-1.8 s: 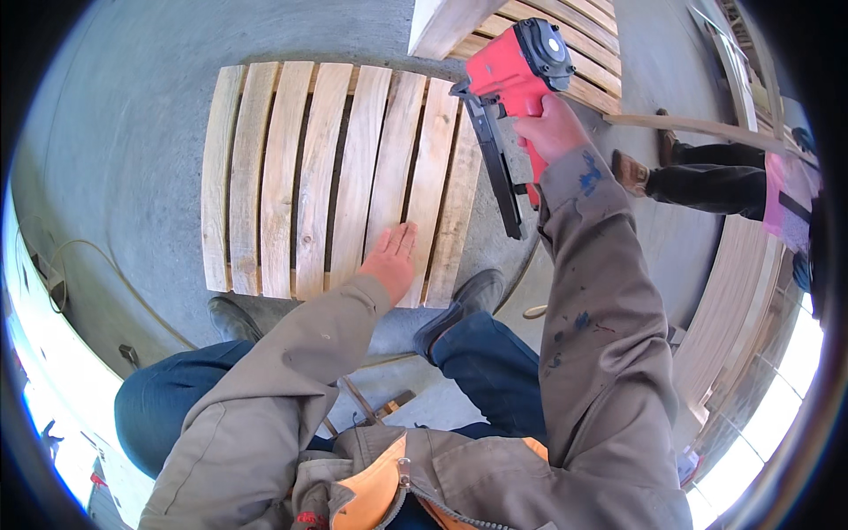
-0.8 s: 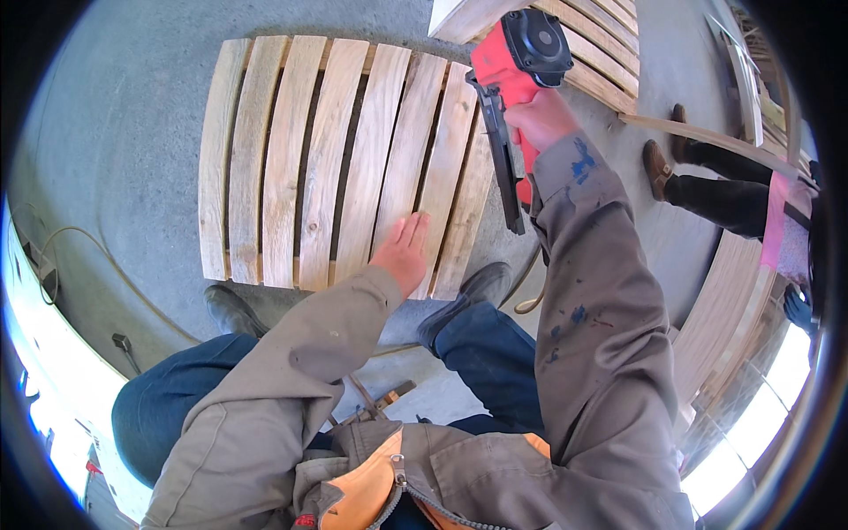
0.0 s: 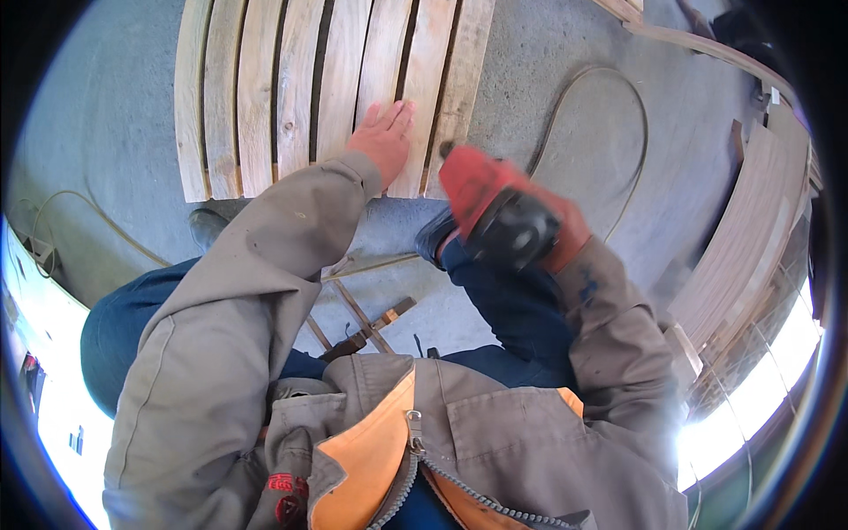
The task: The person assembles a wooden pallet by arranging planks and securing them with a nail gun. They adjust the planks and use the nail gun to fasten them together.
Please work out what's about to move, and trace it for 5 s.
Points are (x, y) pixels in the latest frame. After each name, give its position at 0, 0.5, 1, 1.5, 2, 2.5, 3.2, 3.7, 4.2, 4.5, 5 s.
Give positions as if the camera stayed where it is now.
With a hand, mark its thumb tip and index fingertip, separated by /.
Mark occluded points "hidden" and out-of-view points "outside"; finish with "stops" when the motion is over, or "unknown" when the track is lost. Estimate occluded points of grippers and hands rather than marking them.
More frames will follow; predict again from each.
red pneumatic nail gun: (497, 209) (457, 236) (458, 225) (454, 221) (552, 169) (582, 128) (595, 164) (577, 178) (562, 182) (560, 181) (555, 180)
right hand: (511, 222)/(505, 172) (480, 252)/(450, 198) (475, 231)/(439, 196) (477, 229)/(440, 192) (577, 180)/(554, 141) (592, 158)/(592, 143) (606, 195)/(599, 169) (589, 213)/(587, 192) (584, 224)/(576, 210) (582, 221)/(573, 210) (578, 220)/(567, 208)

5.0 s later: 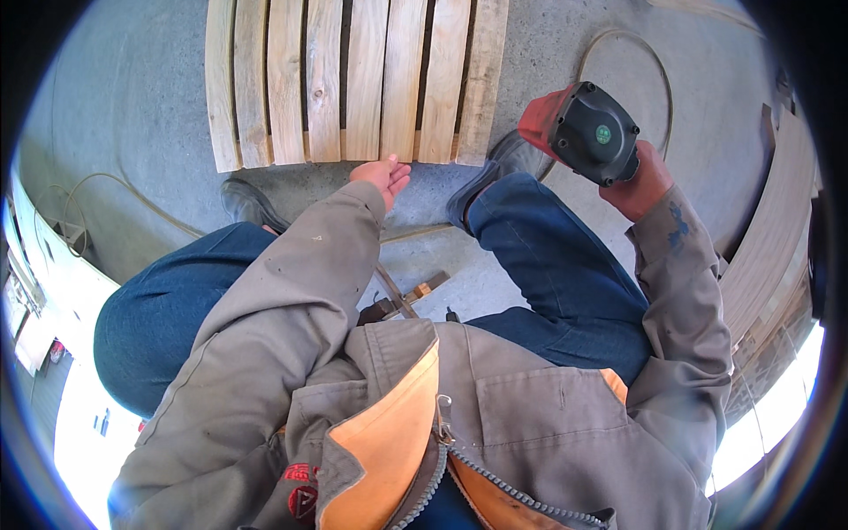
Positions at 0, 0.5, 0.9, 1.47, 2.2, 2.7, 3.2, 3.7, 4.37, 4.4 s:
red pneumatic nail gun: (583, 135) (544, 163) (511, 196) (510, 191) (455, 191) (442, 180) (434, 181) stops
pale wooden plank: (404, 44) (409, 42) (414, 42) (412, 42) (416, 41) (414, 37) (422, 33) (416, 40) stops
left hand: (394, 157)/(397, 161) (394, 157)/(394, 158) (398, 156)/(401, 160) (398, 154)/(401, 158) (401, 155)/(402, 158) (402, 154)/(403, 160) (402, 175)/(395, 179) (390, 164)/(396, 172) (394, 164)/(398, 166) (396, 163)/(399, 165)
right hand: (610, 176)/(598, 164) (563, 189)/(554, 161) (551, 210)/(511, 154) (552, 205)/(511, 153) (488, 197)/(442, 165) (474, 180)/(430, 154) (459, 179)/(425, 147) (459, 184)/(426, 144) (464, 180)/(430, 145) (468, 181)/(433, 145)

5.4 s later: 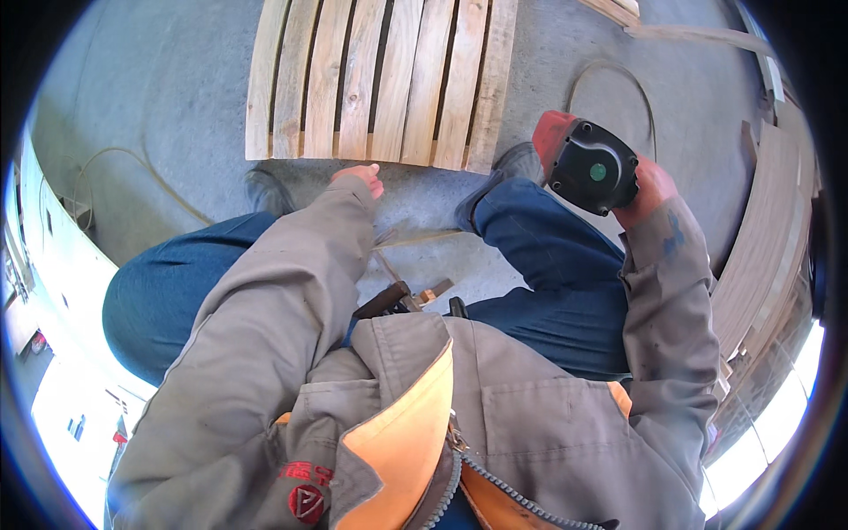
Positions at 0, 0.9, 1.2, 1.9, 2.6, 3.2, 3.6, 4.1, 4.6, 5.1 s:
red pneumatic nail gun: (586, 164) (609, 128) (629, 140) (616, 121) (604, 52) (585, 26) outside outside outside outside
left hand: (375, 165)/(372, 171) (408, 14)/outside outside outside outside outside (435, 0)/outside stops
right hand: (609, 181)/(600, 158) (620, 138)/(617, 121) (622, 165)/(628, 130) (616, 140)/(619, 110) (608, 77)/(604, 68) (590, 54)/(587, 46) outside outside outside outside

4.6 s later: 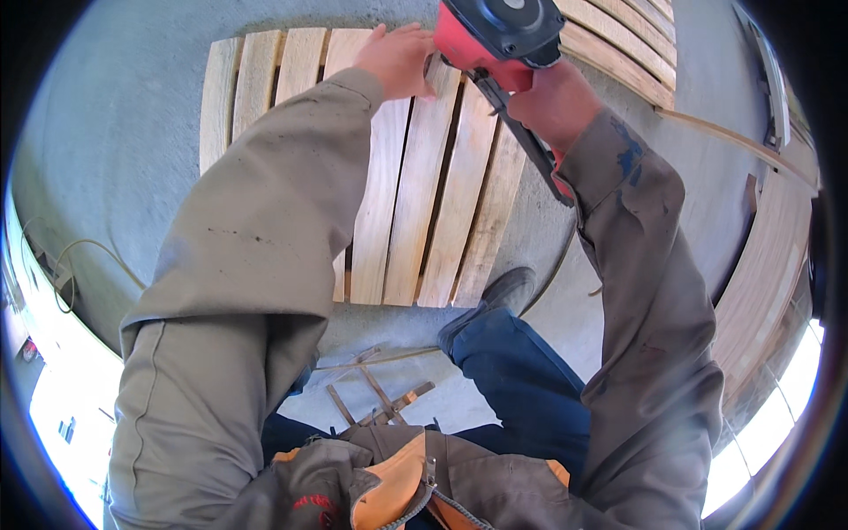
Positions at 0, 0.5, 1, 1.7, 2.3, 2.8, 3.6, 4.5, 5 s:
red pneumatic nail gun: (501, 53) (499, 57) (612, 252) (588, 253) (579, 230) (600, 200) stops
pale wooden plank: (423, 170) (421, 170) (416, 192) stops
pale wooden plank: (382, 167) (382, 167) (382, 167) (382, 167) (378, 163) (385, 162) (386, 176) (381, 188) (382, 190)
left hand: (427, 96)/(446, 45) (428, 91)/(447, 46) (419, 88)/(421, 31) (322, 277)/(306, 271) (367, 289)/(366, 290) (365, 286)/(370, 287) (364, 296)/(367, 297) stops
right hand: (511, 96)/(502, 70) (513, 87)/(503, 73) (612, 286)/(605, 266) (595, 262)/(593, 244) (592, 240)/(599, 223) (585, 166)/(591, 159) (430, 54)/(426, 46) (419, 33)/(417, 33) (419, 33)/(417, 34)

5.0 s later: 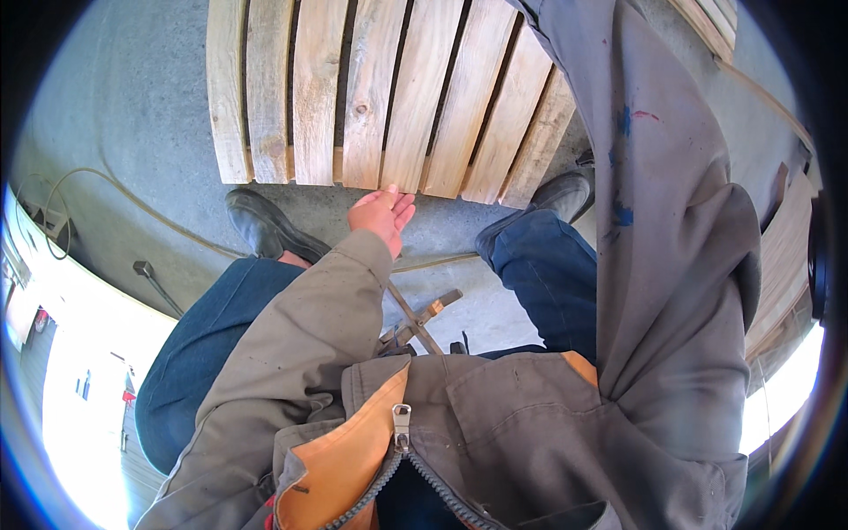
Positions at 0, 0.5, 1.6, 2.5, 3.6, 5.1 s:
pale wooden plank: (425, 69) (423, 70) (421, 72) (425, 45) (427, 41) (411, 47)
left hand: (392, 187)/(393, 190) (392, 187)/(393, 190) (392, 187)/(391, 191) (388, 191)/(389, 193) (390, 190)/(388, 194) (386, 160)/(386, 156)
right hand: outside outside outside outside outside (614, 182)/(626, 168)

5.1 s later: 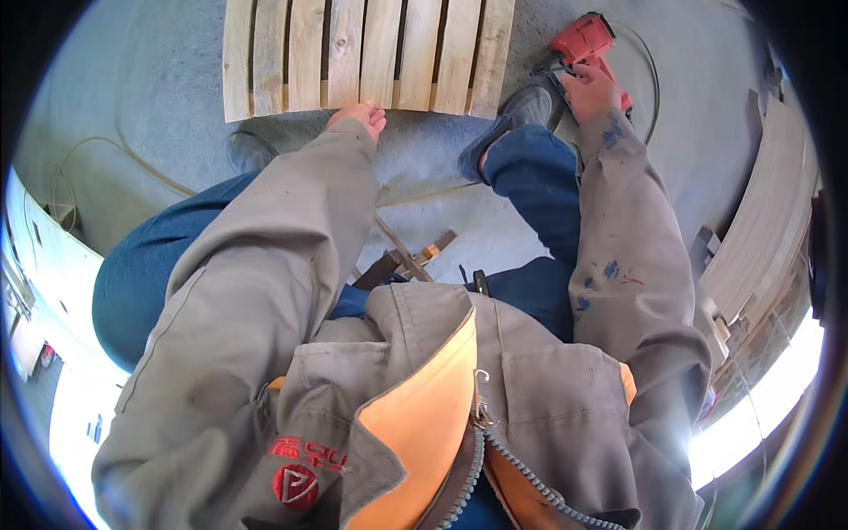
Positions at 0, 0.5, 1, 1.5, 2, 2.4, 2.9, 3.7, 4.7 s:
red pneumatic nail gun: (586, 50) (586, 50) (586, 50) (586, 50) (586, 50) (586, 50) (583, 65) (589, 78) (455, 133)
pale wooden plank: (383, 21) (387, 42) (384, 53) (388, 36) (389, 19) (388, 7) (383, 4) (385, 20) (396, 13)
right hand: (567, 78)/(577, 72) (524, 97)/(535, 90) (484, 103)/(491, 94) (396, 135)/(399, 110) (391, 142)/(398, 117) (389, 140)/(396, 120) (590, 88)/(601, 82) (610, 87)/(611, 75) (459, 130)/(443, 104)

